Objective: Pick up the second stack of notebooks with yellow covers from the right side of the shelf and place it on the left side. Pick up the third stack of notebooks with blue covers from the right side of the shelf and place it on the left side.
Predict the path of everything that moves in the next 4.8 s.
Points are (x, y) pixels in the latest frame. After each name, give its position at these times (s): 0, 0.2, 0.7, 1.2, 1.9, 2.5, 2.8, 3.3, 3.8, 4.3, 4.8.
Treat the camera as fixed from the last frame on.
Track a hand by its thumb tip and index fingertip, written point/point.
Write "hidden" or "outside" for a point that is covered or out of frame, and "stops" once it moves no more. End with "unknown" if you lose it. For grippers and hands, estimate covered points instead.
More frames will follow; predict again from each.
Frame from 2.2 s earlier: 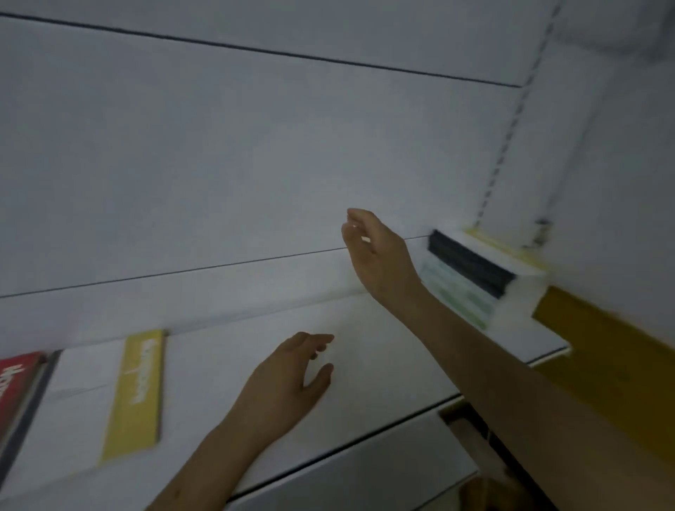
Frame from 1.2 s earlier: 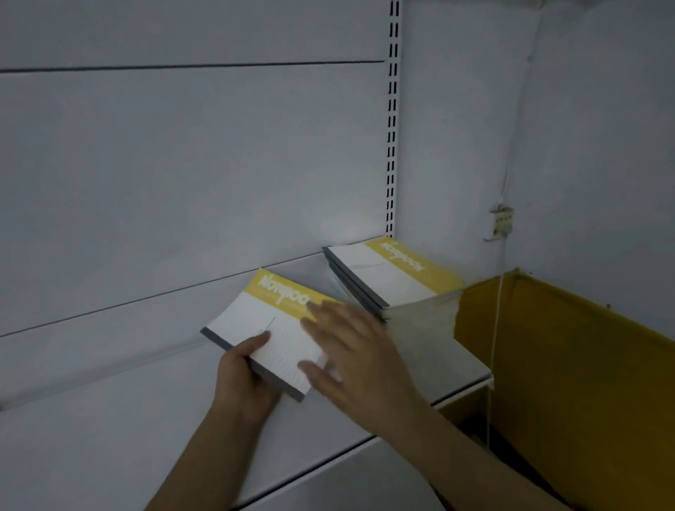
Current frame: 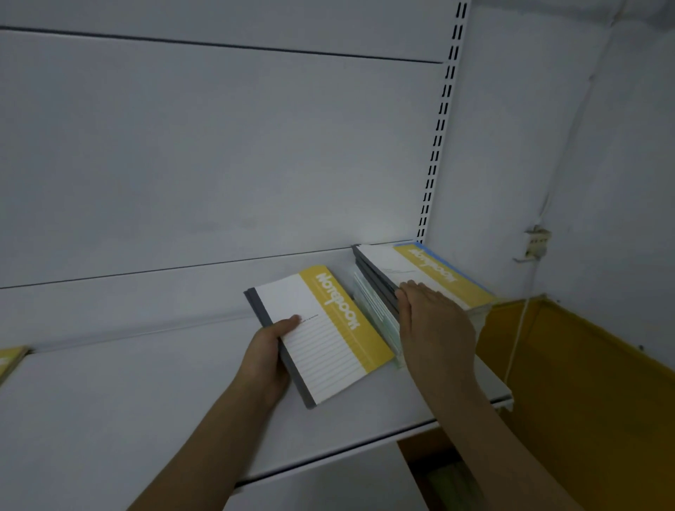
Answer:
stack of yellow-and-white notebooks: (320, 335) (320, 335) (291, 308) (243, 309) outside outside outside outside outside stops
stack of blue-and-white notebooks: hidden hidden (416, 271) (416, 271) (416, 271) (416, 271) (416, 271) (416, 271) (416, 271) (398, 275) (354, 302)
left hand: (306, 322)/(311, 316) (304, 316)/(312, 313) (284, 305)/(273, 291) (222, 371)/(189, 330) outside outside outside outside (182, 389)/(195, 361) (335, 288)/(368, 303) (322, 290)/(338, 297)
right hand: (406, 292)/(407, 297) (414, 274)/(412, 281) (327, 304)/(346, 264) (263, 280)/(265, 286) outside outside outside outside (202, 251)/(220, 224) (372, 296)/(379, 284) (339, 330)/(335, 302)

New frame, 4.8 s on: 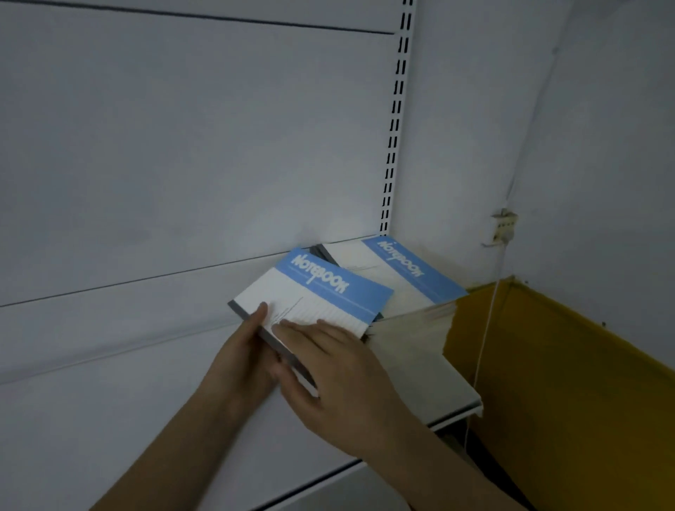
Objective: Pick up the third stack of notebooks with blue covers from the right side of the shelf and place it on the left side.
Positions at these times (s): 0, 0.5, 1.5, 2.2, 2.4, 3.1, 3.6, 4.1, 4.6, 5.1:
stack of blue-and-white notebooks: (311, 311) (282, 347) (272, 341) (245, 329) (214, 325) (61, 361) outside outside outside outside
left hand: (269, 305)/(292, 307) (254, 320)/(266, 320) (252, 317)/(258, 313) (205, 296)/(219, 294) (183, 293)/(192, 289) (19, 481)/outside outside outside outside outside
right hand: (283, 357)/(280, 322) (348, 310)/(354, 302) (357, 328)/(372, 300) (214, 405)/(234, 345) (258, 312)/(307, 251) (116, 307)/(123, 311) outside outside outside outside

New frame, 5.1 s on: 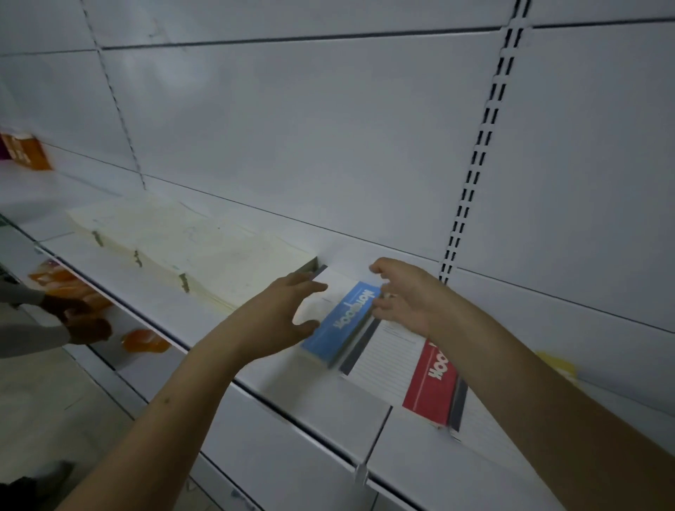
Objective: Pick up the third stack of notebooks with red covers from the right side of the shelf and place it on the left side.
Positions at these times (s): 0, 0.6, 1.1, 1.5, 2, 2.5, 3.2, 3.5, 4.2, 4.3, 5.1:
stack of red-and-white notebooks: hidden hidden hidden outside outside outside outside outside (604, 417) (529, 389) (407, 355)
left hand: (320, 323)/(327, 280) outside outside outside outside outside outside unknown
right hand: (366, 271)/(369, 277) outside unknown

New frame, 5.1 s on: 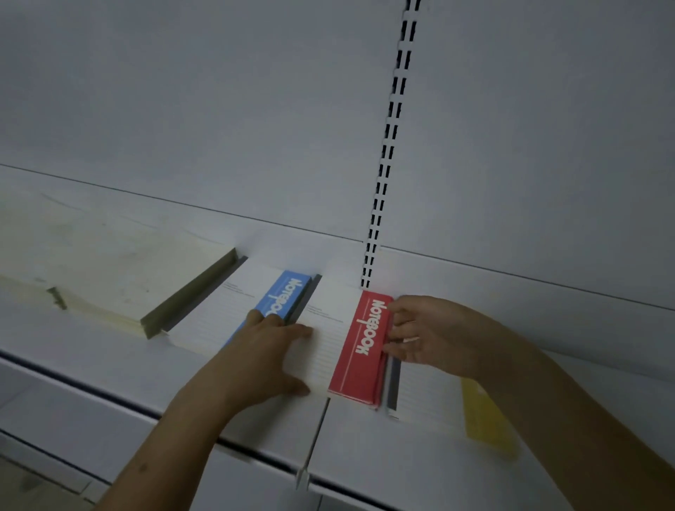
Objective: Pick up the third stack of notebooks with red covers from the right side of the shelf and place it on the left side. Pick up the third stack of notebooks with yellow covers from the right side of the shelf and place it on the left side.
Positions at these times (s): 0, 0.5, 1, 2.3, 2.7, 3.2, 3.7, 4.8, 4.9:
left hand: (313, 382)/(315, 317) (314, 384)/(315, 313) (313, 386)/(312, 314) outside outside outside outside outside outside
right hand: (381, 310)/(376, 319) (357, 306)/(354, 321) (360, 301)/(358, 311) outside outside outside outside outside outside

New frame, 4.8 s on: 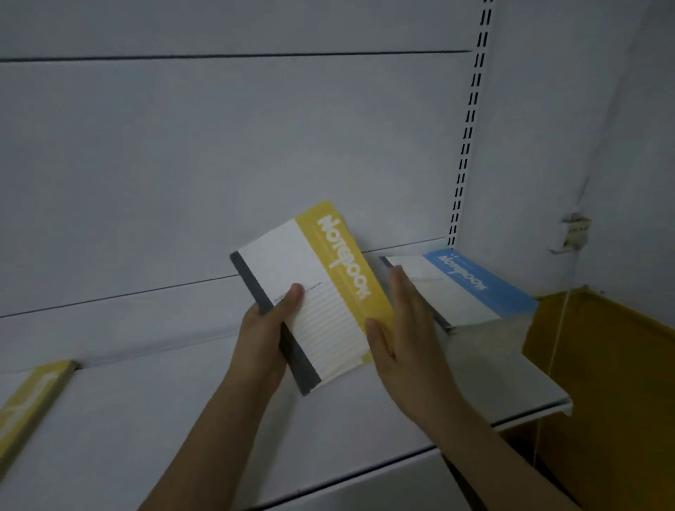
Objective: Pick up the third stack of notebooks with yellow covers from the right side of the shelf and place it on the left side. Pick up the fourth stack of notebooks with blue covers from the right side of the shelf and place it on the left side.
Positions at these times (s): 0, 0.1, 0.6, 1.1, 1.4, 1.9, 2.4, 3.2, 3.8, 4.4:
stack of yellow-and-white notebooks: (314, 295) (326, 310) (263, 326) outside outside outside outside hidden hidden hidden
stack of blue-and-white notebooks: (460, 287) (460, 287) (460, 287) (460, 287) (460, 287) (460, 287) (460, 287) (460, 287) (424, 288) (348, 331)
left hand: (303, 289)/(305, 284) (318, 297)/(315, 297) (251, 404)/(197, 342) outside outside outside outside (291, 429)/(308, 364) (373, 285)/(397, 297) (335, 323)/(345, 321)
right hand: (367, 314)/(385, 266) (361, 297)/(385, 257) (278, 279)/(279, 289) (49, 357)/(39, 359) (24, 389)/(65, 386) outside/(42, 409) (0, 382)/(51, 395) (318, 266)/(352, 246) (410, 318)/(416, 309) (428, 301)/(428, 306)

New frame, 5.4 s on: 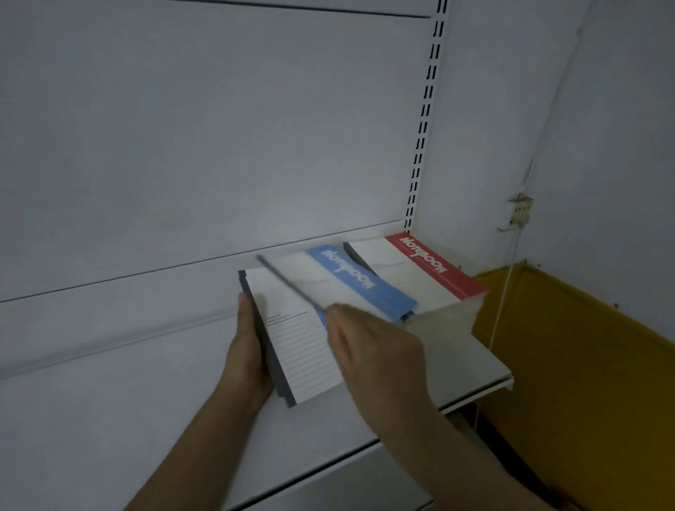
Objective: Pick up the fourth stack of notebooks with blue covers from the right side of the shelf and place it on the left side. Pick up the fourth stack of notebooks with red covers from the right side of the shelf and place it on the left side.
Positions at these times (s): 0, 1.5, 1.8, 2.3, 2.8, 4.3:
stack of blue-and-white notebooks: (306, 327) outside hidden outside outside hidden
left hand: (254, 292)/(293, 298) outside outside outside outside outside
right hand: (329, 317)/(340, 333) outside outside outside outside outside

